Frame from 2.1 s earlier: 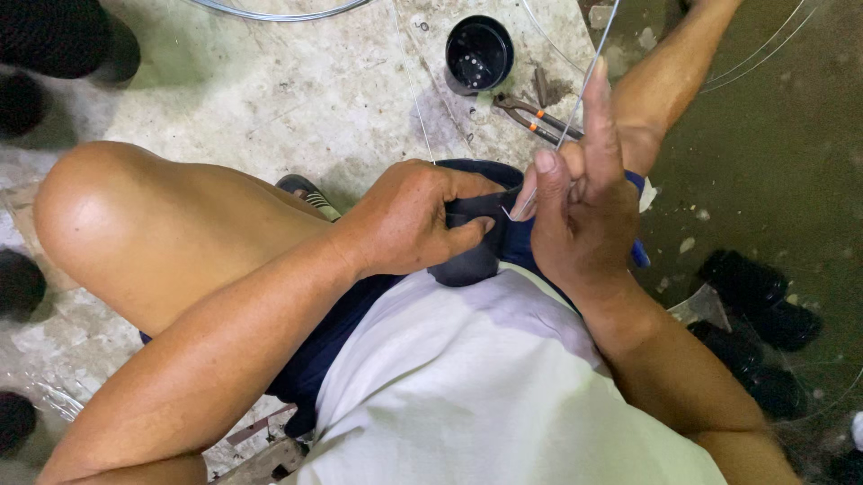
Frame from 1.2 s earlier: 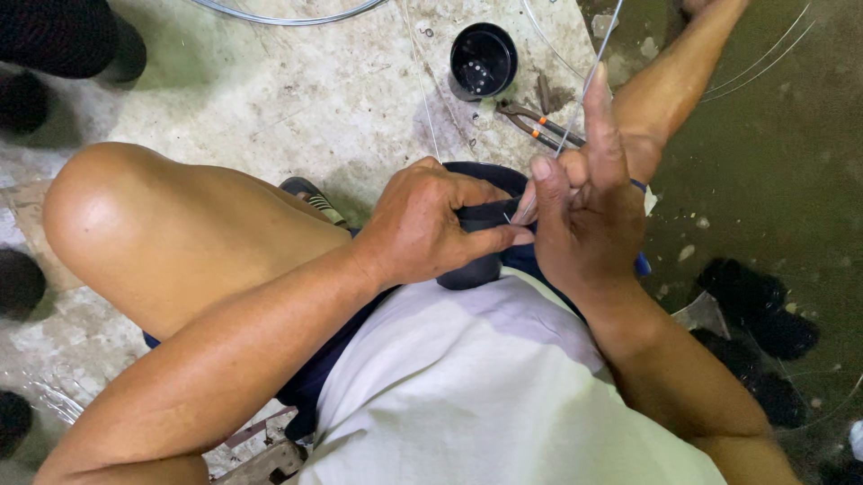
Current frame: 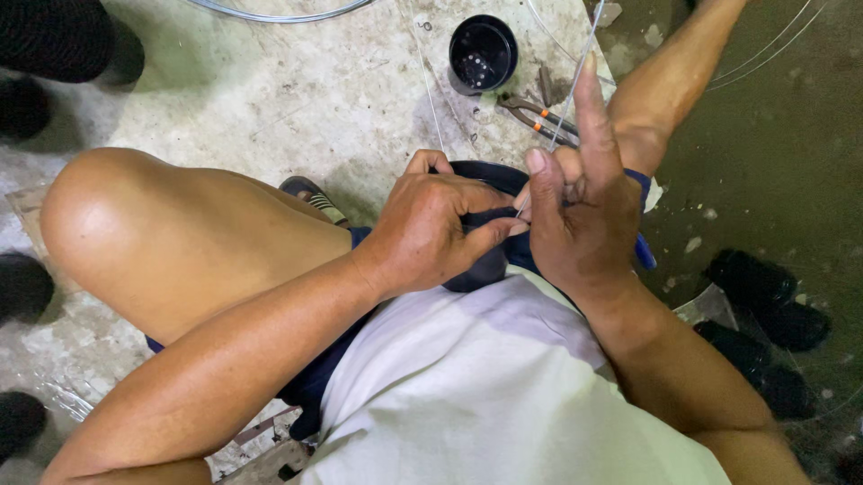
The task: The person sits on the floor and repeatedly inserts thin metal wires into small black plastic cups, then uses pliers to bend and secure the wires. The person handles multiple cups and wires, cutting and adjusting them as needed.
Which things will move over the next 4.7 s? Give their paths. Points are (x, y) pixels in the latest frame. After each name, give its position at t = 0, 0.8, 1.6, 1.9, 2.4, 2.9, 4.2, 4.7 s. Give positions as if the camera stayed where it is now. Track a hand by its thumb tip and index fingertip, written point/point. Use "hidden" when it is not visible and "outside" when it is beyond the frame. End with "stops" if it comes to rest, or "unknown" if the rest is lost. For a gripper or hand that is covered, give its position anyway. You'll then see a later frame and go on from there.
black plastic cup: (481, 225) (479, 206) (497, 197) (500, 203) (493, 204) (494, 205) (498, 223) (496, 236)
blue-handled pliers: (643, 251) hidden (651, 201) (684, 218) (598, 205) (600, 210) (588, 208) (607, 204)
thin metal wire: (572, 94) (597, 110) (680, 289) (689, 303) (677, 335) (666, 364) (695, 254) (592, 105)
thin metal wire: (427, 88) (438, 70) (465, 69) (476, 77) (475, 69) (479, 70) (499, 67) (486, 72)
left hand: (516, 233)/(514, 212) (505, 225)/(481, 226) (528, 263)/(486, 254) (527, 275)/(475, 265) (521, 282)/(477, 266) (520, 280)/(478, 266) (522, 278)/(475, 264) (518, 245)/(472, 256)
right hand: (539, 155)/(594, 83) (580, 173)/(624, 104) (648, 229)/(661, 195) (699, 243)/(683, 218) (685, 206)/(622, 184) (673, 226)/(624, 184) (638, 191)/(641, 164) (678, 229)/(651, 184)

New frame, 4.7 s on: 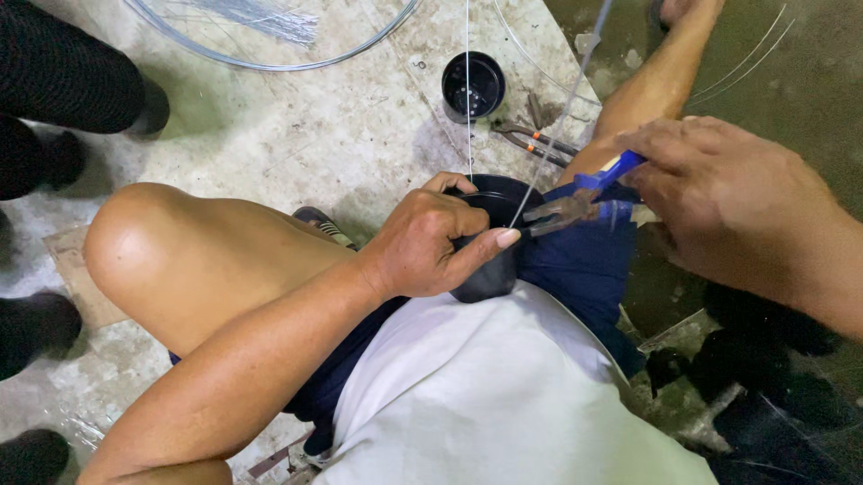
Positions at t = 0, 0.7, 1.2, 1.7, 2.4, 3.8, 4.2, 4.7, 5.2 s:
blue-handled pliers: (596, 198) (563, 209) (559, 205) (560, 205) (563, 208) (553, 197) stops
thin metal wire: (566, 108) (538, 101) (537, 100) (541, 99) (535, 103) (526, 105) (524, 106) (520, 106) (532, 107)
thin metal wire: (468, 88) (475, 88) (459, 92) (458, 92) (463, 95) (434, 97) (439, 98) stops
left hand: (511, 240)/(470, 255) (514, 216)/(471, 248) (511, 211)/(466, 247) (512, 213)/(477, 247) (513, 210)/(466, 249) (508, 211)/(470, 248) stops
right hand: (665, 216)/(634, 176) (624, 199)/(621, 164) (619, 200)/(614, 179) (621, 206)/(620, 184) (623, 200)/(621, 187) (607, 185)/(606, 163) (608, 188)/(598, 171) (608, 185)/(602, 163) (602, 191)/(588, 171)

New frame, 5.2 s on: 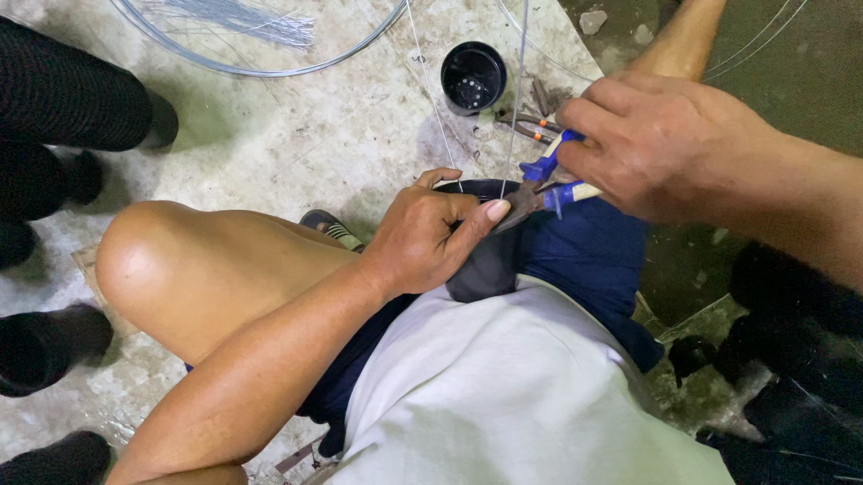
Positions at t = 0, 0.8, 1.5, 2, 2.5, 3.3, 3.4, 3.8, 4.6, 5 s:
black plastic cup: (483, 242) (485, 241) (487, 243) (487, 243) (482, 241) (478, 223) (480, 226) (482, 233) (477, 237) (477, 239)
blue-handled pliers: (546, 187) (549, 188) (553, 189) (556, 190) (552, 183) (581, 185) (579, 190) (587, 196) (564, 211) (563, 214)
thin metal wire: (518, 94) (510, 93) (511, 91) (503, 91) (504, 92) (596, 111) (590, 111) (524, 102) (524, 104) (518, 105)
left hand: (499, 209)/(468, 242) (498, 205)/(470, 239) (500, 202)/(469, 239) (500, 201)/(469, 240) (493, 199)/(481, 228) (499, 248)/(489, 245) (507, 249)/(493, 246) (505, 234)/(494, 226) (505, 223)/(495, 219) (504, 219)/(494, 221)
right hand: (597, 176)/(582, 157) (601, 175)/(597, 156) (605, 178)/(600, 160) (612, 179)/(599, 162) (610, 170)/(606, 149) (637, 203)/(618, 170) (633, 205)/(614, 178) (637, 209)/(612, 178) (630, 206)/(619, 183) (627, 213)/(614, 171)

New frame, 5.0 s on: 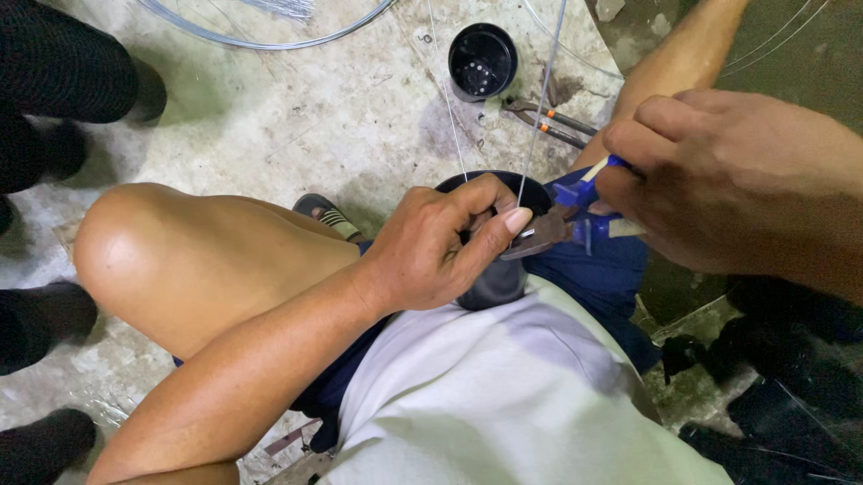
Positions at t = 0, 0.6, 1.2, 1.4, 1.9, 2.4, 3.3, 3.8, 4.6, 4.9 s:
blue-handled pliers: (577, 216) (577, 215) (577, 212) (576, 210) (570, 203) (574, 206) (564, 193) stops
thin metal wire: (542, 102) (536, 103) (542, 104) (542, 104) (528, 100) (534, 98) (526, 96) (533, 95) (525, 91) (517, 90)
left hand: (522, 220)/(509, 221) (522, 220)/(501, 235) (522, 216)/(496, 231) (521, 214)/(495, 229) (517, 205)/(495, 222) (519, 209)/(496, 225) (513, 201)/(496, 215) (515, 205)/(500, 217) (510, 201)/(498, 210) (508, 199)/(492, 207)
right hand: (642, 218)/(633, 174) (643, 202)/(635, 172) (652, 214)/(638, 183) (654, 205)/(643, 180) (642, 198)/(654, 176) (648, 187)/(644, 164) (627, 164)/(642, 142) (636, 164)/(638, 146) (648, 179)/(644, 154) (643, 185)/(635, 157)

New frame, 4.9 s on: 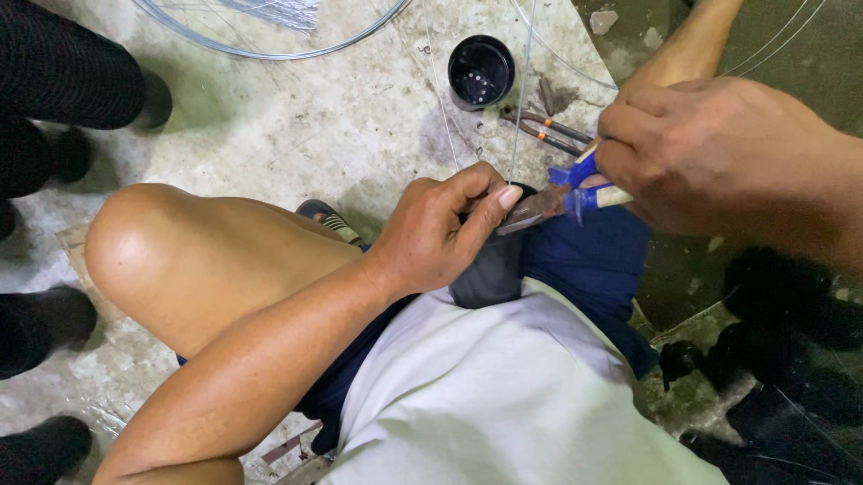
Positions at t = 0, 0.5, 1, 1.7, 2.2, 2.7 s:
black plastic cup: (487, 245) (489, 248) (488, 234) (534, 235) (494, 133) (458, 112)
blue-handled pliers: (569, 193) (567, 181) (650, 190) (651, 196) stops
thin metal wire: (522, 92) (530, 87) (540, 76) (451, 44) outside (341, 49)
thin metal wire: (440, 89) (430, 82) (428, 67) (592, 8) outside outside
left hand: (512, 198)/(496, 206) (514, 199)/(492, 207) (520, 230)/(503, 227) (511, 237)/(502, 230) (447, 157)/(447, 106) (354, 15)/outside
right hand: (643, 186)/(635, 158) (629, 172)/(614, 149) (655, 203)/(667, 196) (591, 217)/(606, 168) (497, 178)/(524, 92) (470, 152)/(488, 124)

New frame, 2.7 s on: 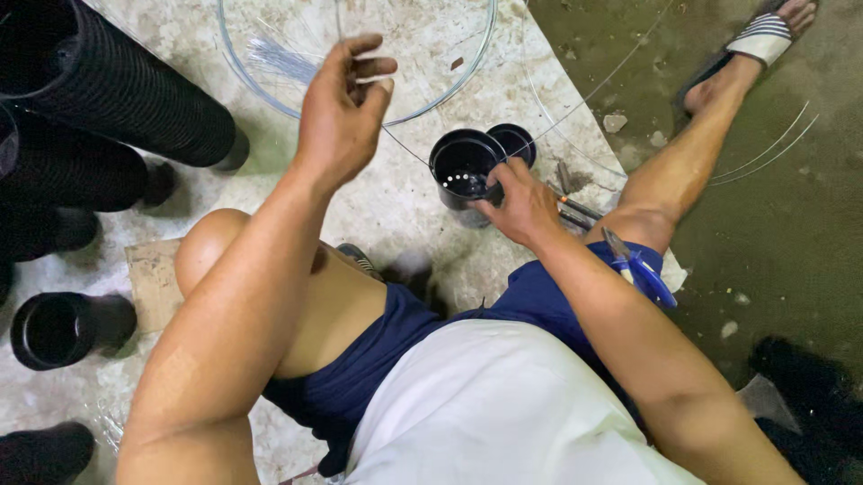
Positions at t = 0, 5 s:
black plastic cup: (468, 170) (411, 220)
left hand: (385, 87)/(377, 45) (419, 104)/(419, 87)

